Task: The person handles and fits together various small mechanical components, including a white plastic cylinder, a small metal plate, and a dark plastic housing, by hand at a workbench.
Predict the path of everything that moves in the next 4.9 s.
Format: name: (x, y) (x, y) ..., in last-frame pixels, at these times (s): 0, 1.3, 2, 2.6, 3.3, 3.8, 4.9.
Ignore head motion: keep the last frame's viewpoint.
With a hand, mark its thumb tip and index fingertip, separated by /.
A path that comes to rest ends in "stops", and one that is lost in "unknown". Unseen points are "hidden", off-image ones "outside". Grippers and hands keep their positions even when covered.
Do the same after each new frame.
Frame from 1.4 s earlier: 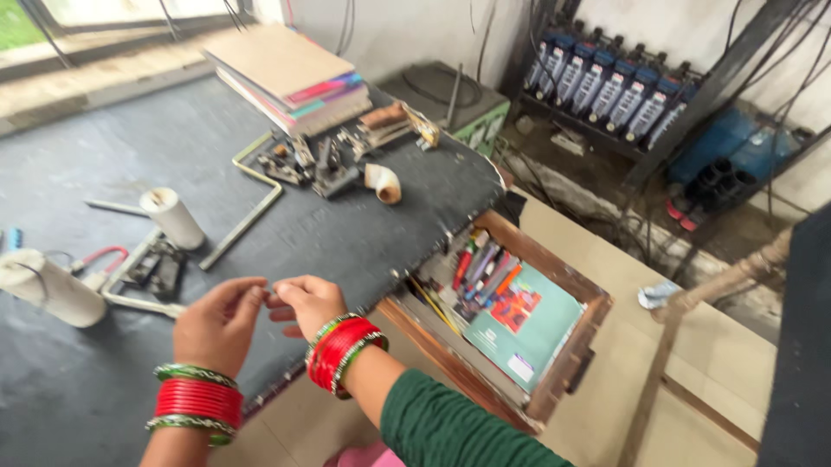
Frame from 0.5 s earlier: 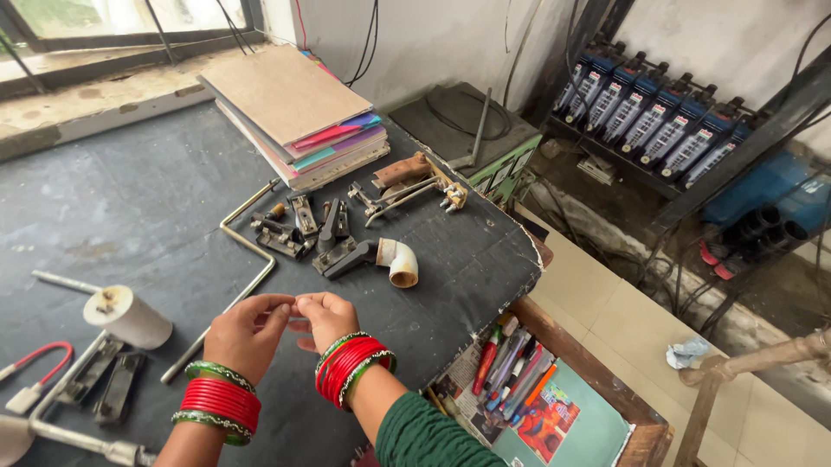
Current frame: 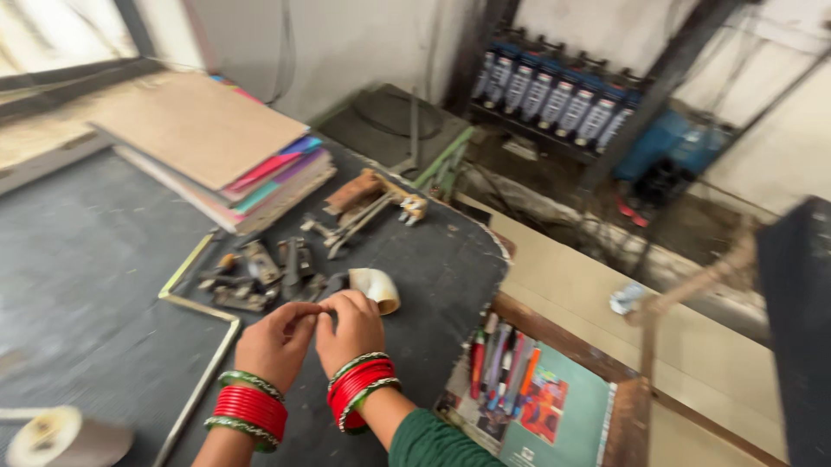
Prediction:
white plastic elbow pipe: (375, 288) (351, 330) (273, 348) (261, 355) (213, 375) (224, 359) (118, 457)
left hand: (311, 317)/(315, 309) (333, 310)/(334, 320) (256, 368)/(253, 320) (234, 381)/(234, 334) (195, 376)/(228, 347) (205, 366)/(203, 342) (137, 465)/(101, 435)
right hand: (322, 313)/(322, 307) (343, 322)/(358, 327) (295, 336)/(286, 331) (293, 343)/(291, 331) (282, 354)/(253, 360) (284, 345)/(261, 350) (187, 449)/(176, 441)

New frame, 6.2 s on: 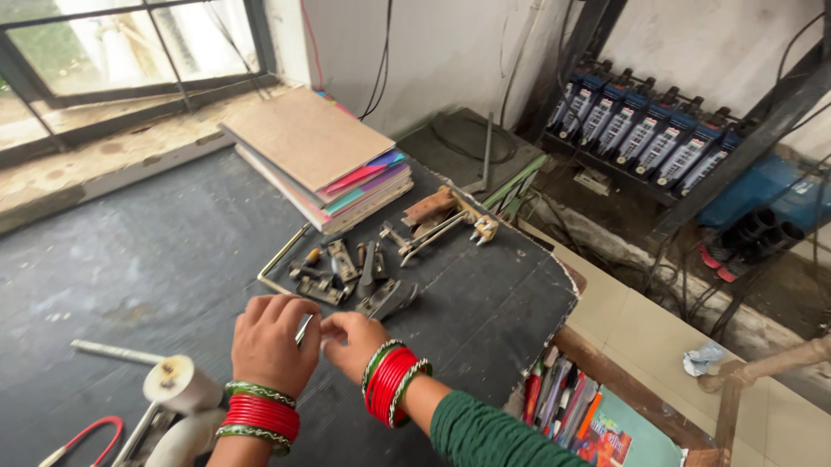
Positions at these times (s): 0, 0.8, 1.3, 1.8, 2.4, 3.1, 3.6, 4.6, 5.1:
black plastic lever handle: (393, 300) (414, 295) (405, 316) (414, 315) (403, 322) (349, 354) (319, 401) (281, 419) (281, 419)
left hand: (315, 320)/(314, 313) (410, 313)/(398, 292) (391, 313)/(384, 328) (393, 323)/(388, 293) (379, 330)/(387, 300) (318, 355)/(323, 311) (299, 404)/(317, 382) (298, 371)/(312, 361) (360, 326)/(372, 318)
right hand: (323, 343)/(320, 331) (411, 330)/(424, 303) (396, 335)/(388, 321) (415, 341)/(415, 317) (405, 338)/(407, 322) (351, 367)/(355, 361) (319, 401)/(322, 384) (329, 381)/(325, 371) (389, 345)/(387, 333)

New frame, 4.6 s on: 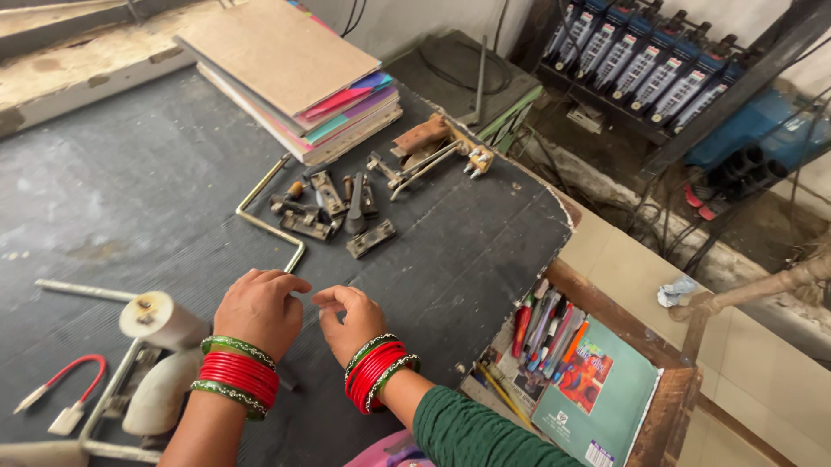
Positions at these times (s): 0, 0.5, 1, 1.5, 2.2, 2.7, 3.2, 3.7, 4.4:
dark fuse holder with metal clips: (370, 237) (370, 237) (377, 245) (375, 258) (379, 272) (366, 293) (381, 279) (380, 272) (374, 259)
left hand: (289, 299)/(303, 290) (351, 255)/(363, 249) (379, 258)/(375, 227) (374, 240)/(377, 233) (384, 278)/(383, 249) (334, 271)/(340, 262) (309, 234)/(315, 223) (354, 233)/(352, 206) (353, 213)/(329, 174)
right hand: (322, 308)/(317, 299) (381, 275)/(380, 263) (391, 273)/(394, 234) (389, 252)/(392, 236) (403, 252)/(397, 243) (371, 277)/(370, 262) (395, 264)/(390, 239) (393, 258)/(383, 235) (389, 246)/(379, 225)

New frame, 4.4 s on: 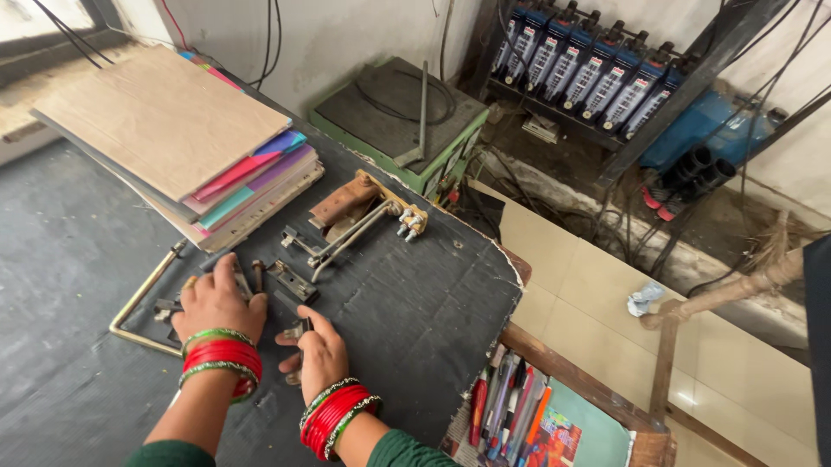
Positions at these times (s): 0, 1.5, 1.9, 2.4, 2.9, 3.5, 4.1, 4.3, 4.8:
dark fuse holder with metal clips: (297, 348) (280, 369) (285, 369) (285, 368) (315, 390) (370, 402) (435, 426) (472, 429) (506, 438)
dark fuse holder with metal clips: (239, 280) (267, 370) (274, 372) (273, 370) (300, 398) hidden hidden hidden hidden
dark fuse holder with metal clips: hidden (205, 333) (226, 325) (253, 358) (289, 409) hidden hidden hidden hidden
left hand: (264, 299)/(230, 256) (202, 352)/(207, 314) (245, 334)/(235, 307) (242, 339)/(248, 324) (287, 387)/(287, 349) (354, 398)/(349, 359) (430, 439)/(409, 380) (470, 448)/(445, 387) outside/(464, 429)
right hand: (309, 338)/(299, 308) (263, 356)/(280, 329) (272, 353)/(286, 327) (295, 327)/(295, 323) (294, 364)/(314, 345) (372, 380)/(376, 357) (431, 417)/(425, 401) (471, 422)/(461, 409) (492, 419)/(487, 420)

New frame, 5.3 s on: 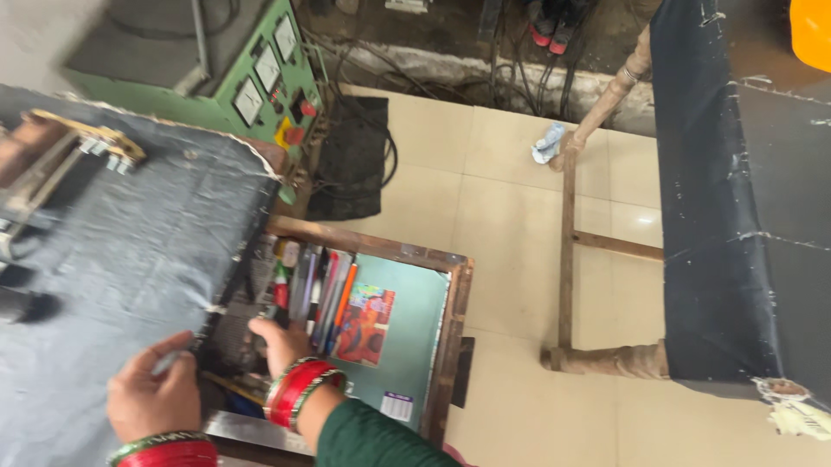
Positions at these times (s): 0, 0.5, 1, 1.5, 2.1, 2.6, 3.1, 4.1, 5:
dark fuse holder with metal clips: (264, 335) (246, 332) hidden hidden hidden hidden hidden hidden hidden
left hand: (182, 361)/(179, 342) (197, 344)/(194, 323) (200, 343)/(198, 323) (201, 349)/(195, 327) (188, 359)/(176, 323) (187, 363)/(177, 318) (187, 369)/(178, 325) (157, 359)/(156, 334) (60, 359)/(59, 335)
right hand: (259, 322)/(262, 323) (254, 309)/(255, 303) (264, 299)/(244, 305) (292, 274)/(228, 307) (280, 274)/(238, 299) (275, 270)/(216, 299) (284, 270)/(222, 298) (264, 278)/(250, 291) (139, 330)/(150, 329)

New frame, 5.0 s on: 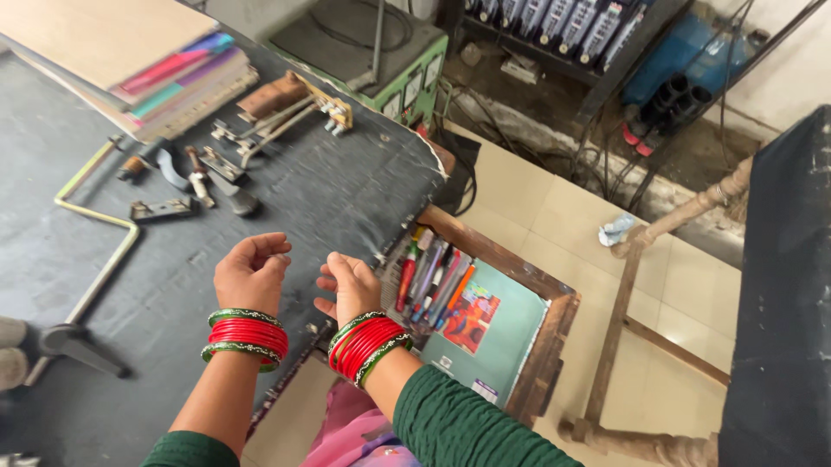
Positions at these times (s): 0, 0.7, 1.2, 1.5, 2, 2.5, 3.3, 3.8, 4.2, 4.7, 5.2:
dark fuse holder with metal clips: (164, 209) (164, 209) (164, 209) (164, 209) (198, 222) (203, 252) (213, 251) (224, 252) (233, 246) (238, 254) (247, 252)
left hand: (277, 257)/(280, 238) (147, 221)/(166, 232) (178, 216)/(184, 214) (174, 218)/(179, 217) (209, 229)/(202, 210) (186, 239)/(194, 229) (226, 249)/(216, 238) (222, 260)/(233, 234) (215, 246)/(225, 228) (219, 256)/(232, 231) (229, 260)/(240, 233)
right hand: (334, 256)/(331, 259) (200, 246)/(207, 265) (218, 247)/(220, 251) (216, 247)/(224, 242) (223, 241)/(227, 221) (232, 244)/(231, 231) (228, 258)/(225, 238) (216, 257)/(223, 243) (214, 247)/(225, 231) (221, 254)/(232, 240) (241, 250)/(249, 247)

